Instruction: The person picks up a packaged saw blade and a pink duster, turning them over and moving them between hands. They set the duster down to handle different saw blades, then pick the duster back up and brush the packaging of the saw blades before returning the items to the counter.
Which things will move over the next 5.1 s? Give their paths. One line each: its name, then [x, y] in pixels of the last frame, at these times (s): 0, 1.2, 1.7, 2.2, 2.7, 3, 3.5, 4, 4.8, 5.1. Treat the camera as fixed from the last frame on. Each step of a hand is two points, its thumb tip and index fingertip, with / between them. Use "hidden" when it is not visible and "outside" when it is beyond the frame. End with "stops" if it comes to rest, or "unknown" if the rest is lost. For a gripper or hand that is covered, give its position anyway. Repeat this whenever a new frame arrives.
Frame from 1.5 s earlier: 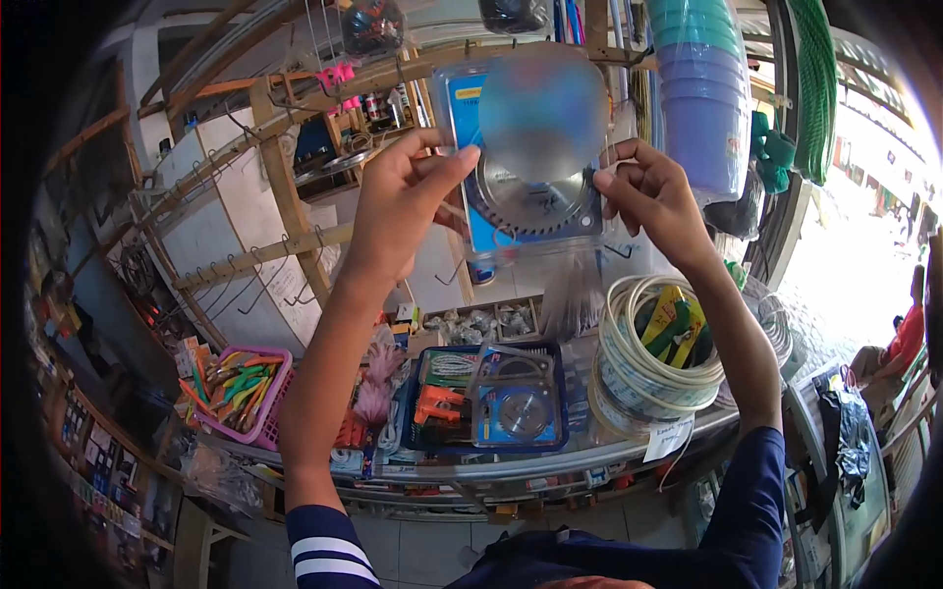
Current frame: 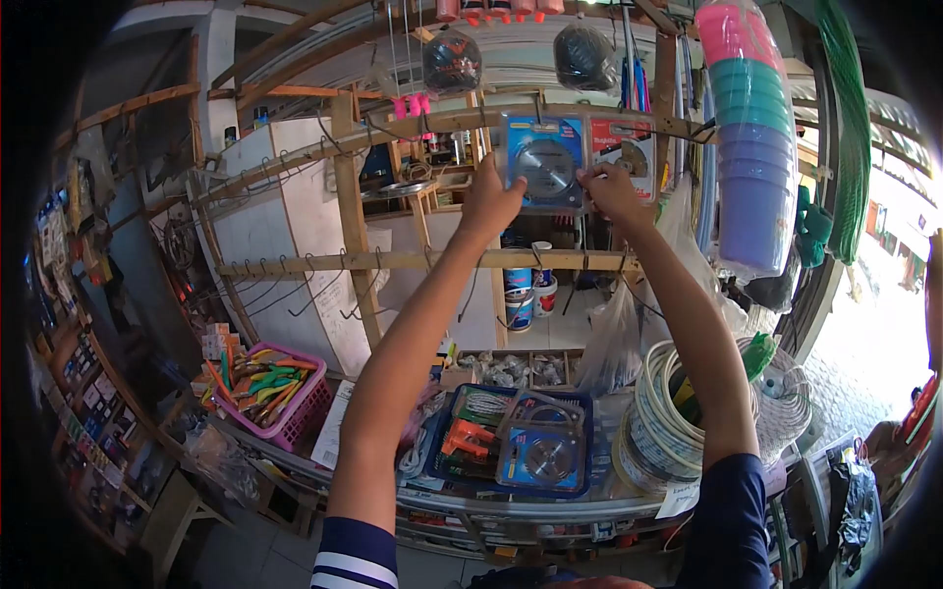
blue packaged circular saw blade: [541, 458] [539, 451] [536, 454] [536, 439] [422, 478] [348, 495] [334, 484] [344, 480] [348, 467] [334, 461]
pink feather duster: [430, 398] [430, 398] [430, 398] [430, 398] [430, 398] [430, 398] [404, 418] [423, 424] [340, 500] [335, 494]
left hand: [522, 179]/[494, 159] [508, 469]/[494, 456] [506, 475]/[496, 456] [488, 444]/[490, 435] [401, 483]/[412, 472] [324, 495]/[341, 489] [313, 486]/[329, 479] [322, 479]/[340, 473] [321, 471]/[340, 463] [309, 469]/[321, 462]
right hand: [579, 174]/[586, 183] [557, 448]/[561, 425] [548, 443]/[554, 423] [561, 430]/[570, 423] [448, 469]/[452, 472] [386, 476]/[393, 464] [370, 474]/[390, 470] [392, 510]/[389, 493] [381, 540]/[381, 536] [375, 534]/[376, 526]

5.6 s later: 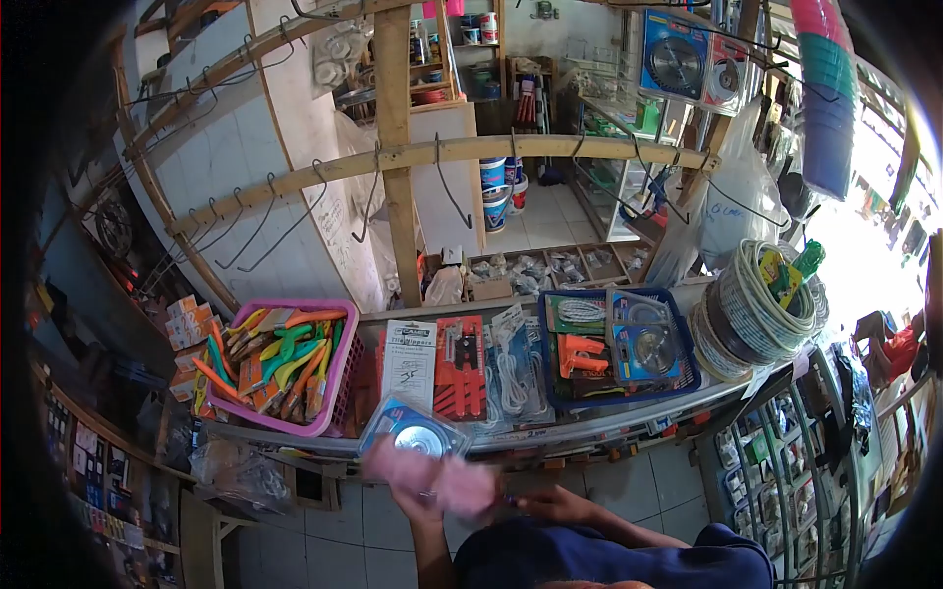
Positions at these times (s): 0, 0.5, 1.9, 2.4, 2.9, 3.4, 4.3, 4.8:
blue packaged circular saw blade: [414, 439] [412, 429] [416, 434] [433, 439] [430, 452] [452, 450] [487, 437] [466, 429]
pink feather duster: [439, 477] [436, 469] [463, 437] [476, 454] [476, 450] [490, 421] [553, 445] [526, 458]
left hand: [384, 468]/[400, 445] [379, 458]/[399, 433] [395, 455]/[424, 433] [389, 450]/[413, 432] [382, 463]/[411, 447] [413, 465]/[435, 443] [437, 459]/[471, 436] [427, 458]/[455, 431]
right hand: [524, 499]/[514, 499] [517, 497]/[510, 489] [529, 483]/[523, 472] [561, 456]/[550, 439] [567, 440]/[546, 419] [597, 402]/[573, 384] [635, 370]/[612, 357] [618, 425]/[607, 409]

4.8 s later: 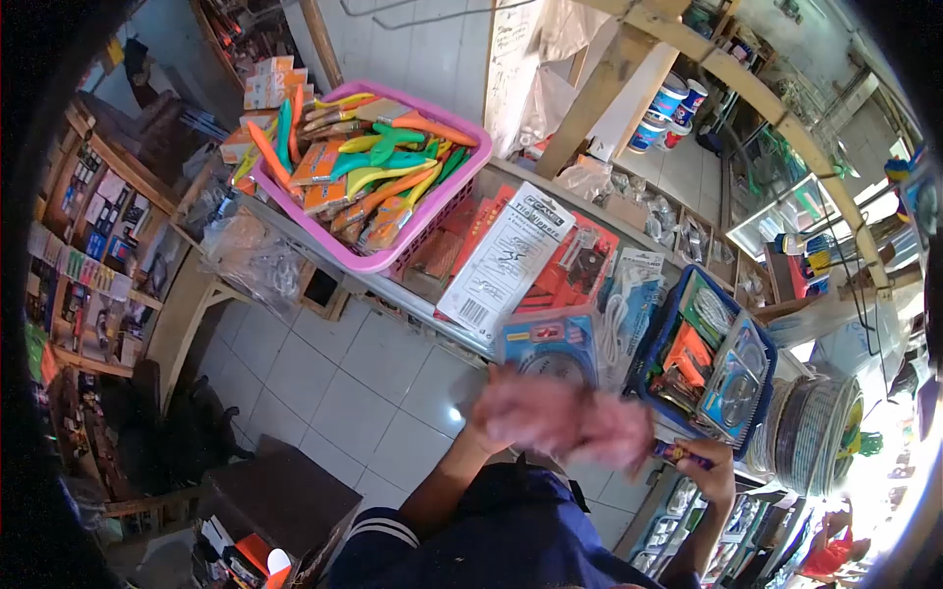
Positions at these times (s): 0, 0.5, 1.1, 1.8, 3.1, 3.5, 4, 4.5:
blue packaged circular saw blade: [547, 365] [545, 357] [546, 414] [583, 489] [664, 497] [690, 481] [649, 486] [645, 484]
pink feather duster: [572, 420] [569, 399] [618, 404] [634, 457] [670, 474] [645, 486] [683, 451] [683, 458]
left hand: [484, 371]/[532, 357] [487, 347]/[534, 350] [487, 409]/[536, 396] [539, 523]/[576, 486] [630, 536]/[662, 485] [625, 534]/[660, 488] [606, 521]/[641, 477] [603, 512]/[637, 474]
right hand: [680, 461]/[683, 438] [649, 472]/[656, 453] [670, 496]/[674, 475] [668, 534]/[666, 518] [687, 541]/[692, 521] [678, 544]/[683, 524] [685, 532]/[690, 512] [691, 532]/[692, 514]

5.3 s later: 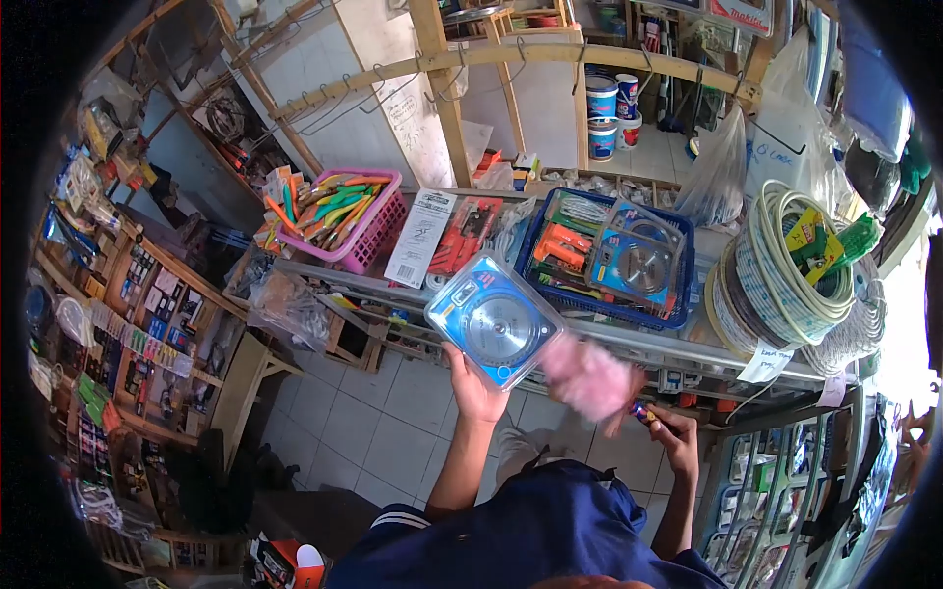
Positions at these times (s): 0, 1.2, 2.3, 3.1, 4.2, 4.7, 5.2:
blue packaged circular saw blade: [494, 321] [581, 399] [548, 351] [446, 364] [285, 250] [262, 229] [262, 242]
pink feather duster: [586, 374] [543, 313] [588, 358] [497, 372] [382, 279] [371, 252] [363, 274]
left hand: [446, 342]/[480, 316] [543, 402]/[592, 396] [495, 348]/[548, 327] [408, 371]/[448, 342] [266, 281]/[283, 233] [244, 261]/[256, 217] [244, 273]/[261, 227]
right hand: [656, 419]/[650, 406] [562, 433]/[565, 409] [652, 433]/[653, 408] [544, 454]/[535, 448] [449, 335]/[447, 316] [425, 307]/[424, 289] [411, 292]/[413, 280]

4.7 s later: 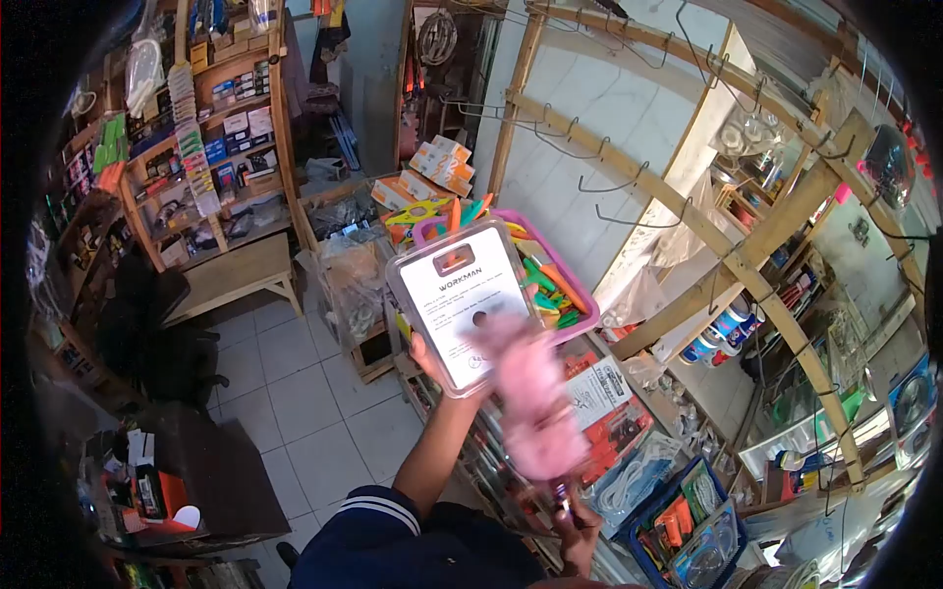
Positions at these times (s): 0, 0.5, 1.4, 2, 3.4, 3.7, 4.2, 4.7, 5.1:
blue packaged circular saw blade: [467, 306] [432, 290] [478, 317] [544, 324] [584, 332] [585, 334] [570, 323] [554, 311] [541, 300]
pink feather duster: [532, 402] [497, 406] [543, 365] [556, 390] [583, 381] [631, 355] [601, 345] [591, 359] [545, 394]
left hand: [406, 334]/[463, 264] [374, 310]/[441, 259] [435, 327]/[486, 293] [490, 327]/[539, 312] [540, 331]/[589, 317] [538, 333]/[603, 325] unknown
right hand: [552, 519]/[561, 496] [550, 493]/[555, 477] [570, 469]/[574, 457] [601, 474]/[612, 456] [603, 481]/[616, 463] [605, 464]/[615, 450] [595, 450]/[601, 433] [581, 467]/[587, 452] [577, 491]/[583, 476]

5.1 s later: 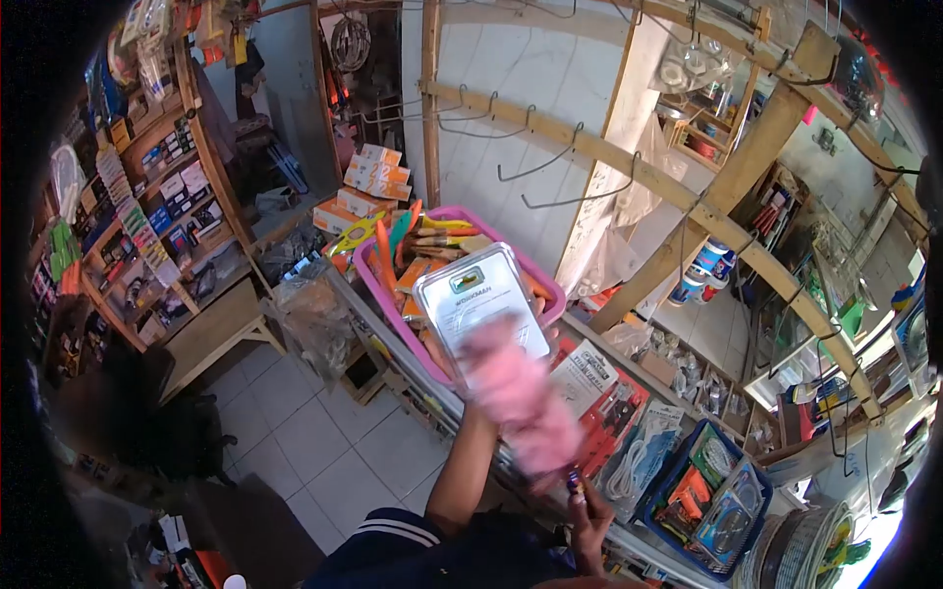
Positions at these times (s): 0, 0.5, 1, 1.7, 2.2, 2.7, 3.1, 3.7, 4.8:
blue packaged circular saw blade: [483, 318] [498, 328] [524, 352] [526, 331] [534, 318] [547, 308] [537, 331] [575, 437] [595, 455]
pink feather duster: [522, 402] [568, 393] [572, 386] [564, 353] [573, 340] [548, 371] [596, 383] [580, 472] [651, 480]
left hand: [441, 324]/[498, 291] [439, 343]/[510, 298] [465, 354]/[522, 326] [469, 344]/[520, 306] [482, 328]/[538, 295] [501, 307]/[555, 282] [491, 330]/[543, 303] [535, 388]/[576, 386] [546, 427]/[604, 429]
right hand: [575, 496]/[580, 477] [582, 499]/[589, 482] [576, 492]/[584, 476] [576, 468]/[579, 449] [586, 448]/[589, 430] [614, 459]/[618, 440] [627, 483]/[633, 466] [649, 537]/[658, 519] [680, 566]/[687, 552]

